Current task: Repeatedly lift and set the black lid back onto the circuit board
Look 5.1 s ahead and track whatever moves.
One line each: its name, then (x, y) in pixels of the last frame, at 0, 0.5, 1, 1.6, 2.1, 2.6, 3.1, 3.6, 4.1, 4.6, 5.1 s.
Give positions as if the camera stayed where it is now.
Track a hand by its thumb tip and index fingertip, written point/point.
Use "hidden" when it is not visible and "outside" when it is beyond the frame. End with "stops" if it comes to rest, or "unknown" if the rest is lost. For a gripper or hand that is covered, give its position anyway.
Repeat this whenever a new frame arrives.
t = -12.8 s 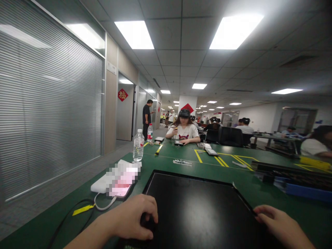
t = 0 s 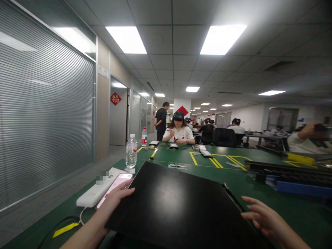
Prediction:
flat black rectangular lid: (177, 205) (184, 210) (185, 210) (187, 212) (187, 213) (187, 213) (188, 213) (187, 212) (186, 214) (185, 214) (186, 209)
left hand: (136, 187)/(137, 180) (143, 196)/(142, 188) (143, 196)/(144, 192) (142, 205)/(145, 198) (141, 207)/(141, 198) (137, 202)/(143, 202) (137, 206)/(143, 204) (138, 206)/(142, 203) (134, 207)/(141, 198) (131, 209)/(142, 200) (139, 201)/(139, 184)
right hand: (245, 204)/(241, 198) (248, 203)/(244, 202) (247, 204)/(242, 205) (245, 208)/(242, 209) (246, 210)/(244, 212) (247, 210)/(244, 213) (247, 211)/(244, 213) stops

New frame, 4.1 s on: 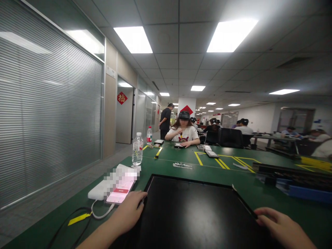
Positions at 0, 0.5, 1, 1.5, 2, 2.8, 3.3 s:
flat black rectangular lid: (192, 213) (192, 213) (193, 208) stops
left hand: (141, 203)/(147, 195) (139, 204)/(149, 197) (147, 197)/(146, 181) (148, 194)/(146, 181) (156, 190)/(155, 185) (155, 199)/(154, 189) (156, 192)/(158, 183)

